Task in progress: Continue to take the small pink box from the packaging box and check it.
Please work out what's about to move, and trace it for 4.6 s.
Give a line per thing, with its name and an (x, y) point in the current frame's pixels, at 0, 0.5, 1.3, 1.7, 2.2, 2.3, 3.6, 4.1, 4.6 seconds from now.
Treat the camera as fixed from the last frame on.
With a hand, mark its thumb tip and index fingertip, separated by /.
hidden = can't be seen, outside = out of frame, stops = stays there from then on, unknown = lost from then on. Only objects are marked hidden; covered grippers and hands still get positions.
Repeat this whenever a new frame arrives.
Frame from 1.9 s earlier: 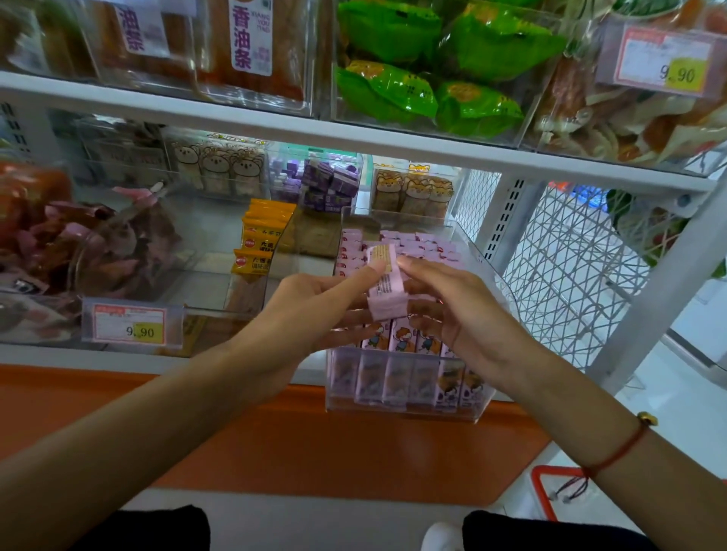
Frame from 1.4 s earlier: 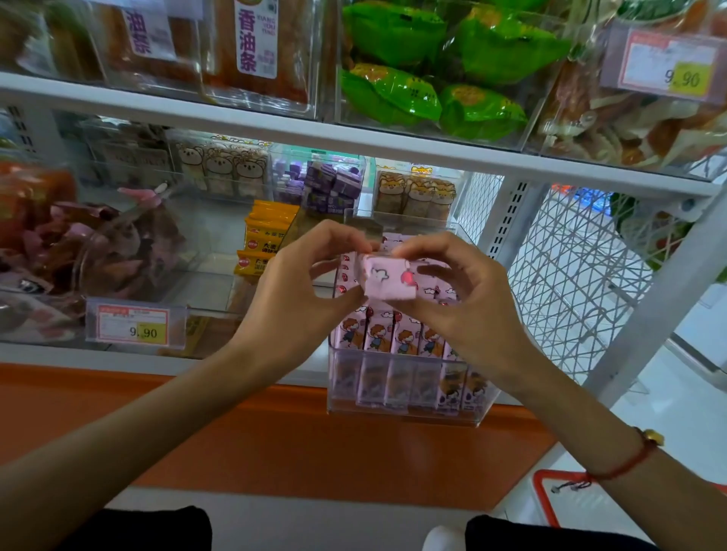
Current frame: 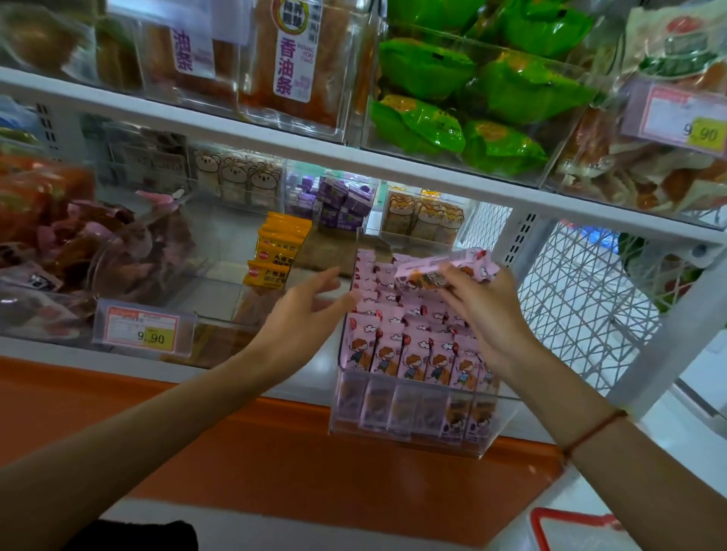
small pink cartoon snack box: (445, 270) (397, 235) hidden hidden hidden hidden hidden hidden hidden
small pink cartoon snack box: hidden hidden (387, 267) (422, 233) (449, 296) (445, 297) (413, 309) (408, 275) (414, 265)
left hand: (360, 291)/(351, 266) (360, 290)/(360, 267) (361, 295)/(360, 273) (349, 284)/(345, 254) (418, 318)/(426, 290) (415, 314)/(425, 290) (417, 306)/(420, 317) (394, 298)/(404, 253) (388, 269)/(383, 245)
right hand: (439, 263)/(456, 254) (386, 236)/(394, 222) (382, 261)/(384, 260) (448, 219)/(447, 220) (477, 263)/(465, 266) (478, 264)/(462, 268) (424, 276)/(413, 273) (419, 291)/(422, 241) (453, 273)/(438, 245)

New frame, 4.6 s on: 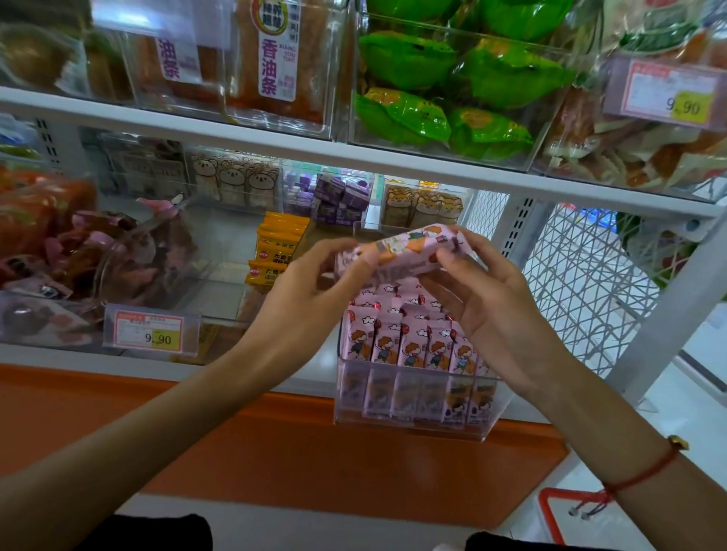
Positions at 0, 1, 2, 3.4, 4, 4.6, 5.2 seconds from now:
small pink cartoon snack box: (403, 255) (397, 263) (335, 221) (365, 257) hidden hidden hidden
small pink cartoon snack box: hidden hidden hidden hidden (387, 266) (360, 240) (399, 241)
left hand: (376, 259)/(374, 237) (401, 291)/(398, 241) (334, 234)/(320, 205) (378, 243)/(384, 241) (399, 242)/(393, 242) (354, 211)/(353, 214) (399, 275)/(385, 233)
right hand: (442, 260)/(428, 234) (398, 278)/(409, 223) (378, 263)/(377, 262) (386, 281)/(377, 269) (402, 274)/(391, 280) (369, 259)/(367, 230) (394, 244)/(395, 241)

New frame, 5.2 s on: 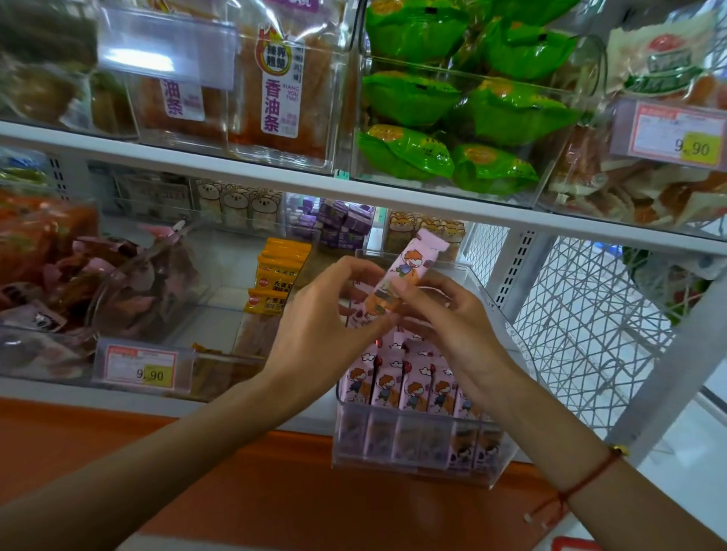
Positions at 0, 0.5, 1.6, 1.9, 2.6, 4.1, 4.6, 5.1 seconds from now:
small pink cartoon snack box: (401, 278) (393, 282) (391, 281) (407, 274) (400, 270) (385, 297) hidden hidden
small pink cartoon snack box: hidden hidden hidden hidden hidden hidden (390, 318) (420, 275)
left hand: (401, 314)/(387, 271) (398, 305)/(392, 266) (399, 299)/(394, 255) (385, 272)/(386, 286) (374, 292)/(370, 251) (361, 319)/(355, 291) (363, 324)/(358, 296) (355, 299)/(355, 271)
right hand: (396, 282)/(397, 276) (400, 286)/(409, 262) (414, 262)/(413, 261) (439, 260)/(414, 264) (430, 293)/(432, 255) (377, 307)/(377, 288) (377, 317)/(378, 314) (450, 243)/(446, 247)

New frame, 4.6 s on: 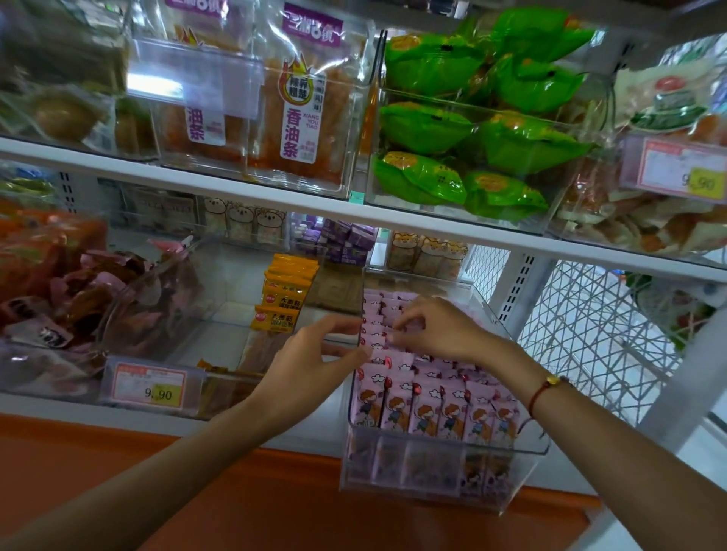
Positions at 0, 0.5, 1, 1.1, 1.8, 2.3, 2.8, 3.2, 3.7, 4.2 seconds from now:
small pink cartoon snack box: (398, 337) (432, 298) (418, 319) (419, 318) (417, 309) (421, 307) (427, 345) (419, 310) (413, 320) (402, 296)
left hand: (374, 345)/(368, 316) (367, 322)/(368, 293) (417, 346)/(414, 297) (416, 348)/(411, 296) (416, 344)/(405, 286) (412, 340)/(411, 300) (431, 339)/(428, 358) (423, 345)/(408, 315) (419, 338)/(405, 296) (396, 314)/(397, 284)
right hand: (385, 336)/(386, 333) (461, 268)/(458, 271) (462, 286)/(443, 289) (466, 285)/(439, 287) (448, 300)/(426, 289) (433, 325)/(432, 275) (437, 300)/(433, 308) (441, 298)/(428, 286) (430, 352)/(430, 288) (416, 332)/(405, 301)

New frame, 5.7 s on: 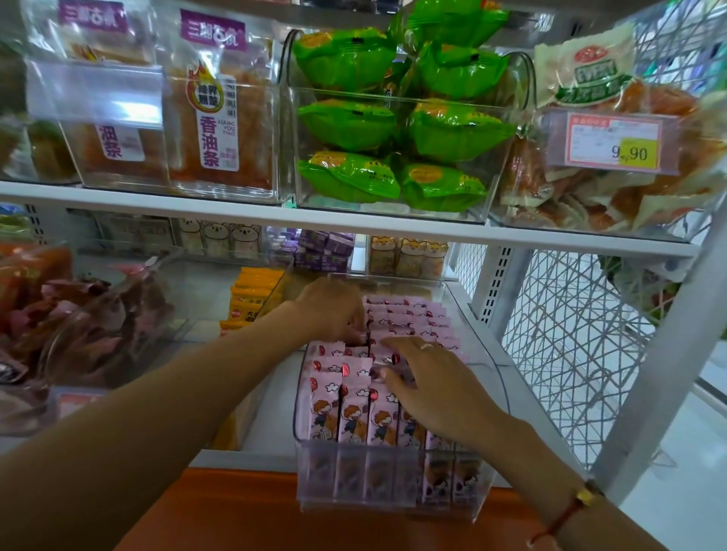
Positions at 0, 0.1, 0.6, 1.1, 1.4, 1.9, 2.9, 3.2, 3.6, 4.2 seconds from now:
small pink cartoon snack box: hidden hidden (355, 340) (339, 306) (359, 309) (361, 299) (367, 325) (376, 341) (369, 316) (352, 316)
left hand: (368, 334)/(364, 321) (366, 332)/(366, 321) (364, 342)/(361, 338) (329, 270)/(333, 271) (311, 292)/(318, 265) (357, 339)/(348, 297) (351, 326)/(370, 325) (365, 331)/(377, 359) (351, 333)/(363, 306) (350, 344)/(339, 293)
right hand: (377, 363)/(373, 329) (377, 363)/(373, 329) (378, 366)/(374, 335) (362, 327)/(361, 290) (351, 318)/(356, 302) (370, 306)/(359, 301) (380, 305)/(368, 315) (377, 297)/(370, 317) (375, 303)/(383, 286) (378, 300)/(368, 306)

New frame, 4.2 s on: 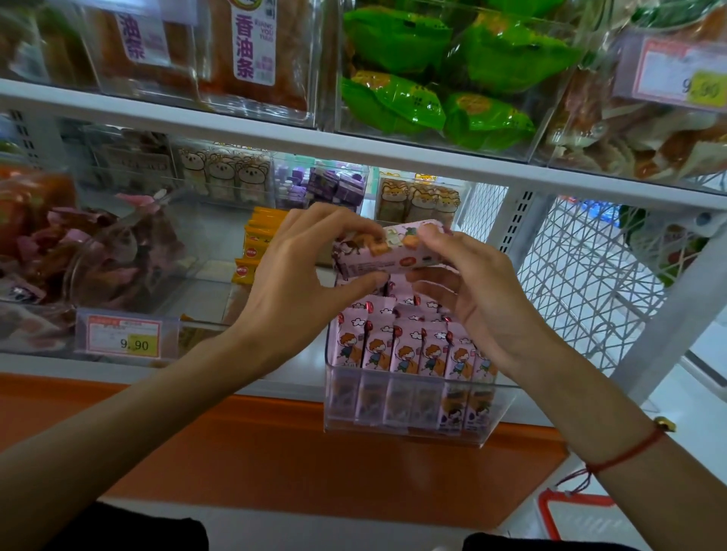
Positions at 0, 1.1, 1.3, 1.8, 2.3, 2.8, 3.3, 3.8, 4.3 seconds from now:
small pink cartoon snack box: (392, 250) (360, 213) (351, 232) (375, 243) (383, 268) hidden hidden hidden hidden
small pink cartoon snack box: hidden hidden hidden hidden hidden hidden (382, 294) (367, 258) (398, 258)
left hand: (389, 276)/(381, 225) (379, 258)/(367, 228) (369, 245)/(346, 205) (375, 251)/(375, 215) (393, 279)/(394, 244) (394, 281)/(396, 272) (398, 258)/(393, 250) (359, 201)/(362, 202) (404, 282)/(391, 238)
right hand: (421, 233)/(405, 242) (381, 276)/(392, 234) (391, 276)/(394, 241) (395, 317)/(392, 276) (395, 313)/(392, 283) (411, 291)/(403, 259) (397, 312)/(395, 294) (400, 245)/(385, 232) (395, 256)/(393, 253)

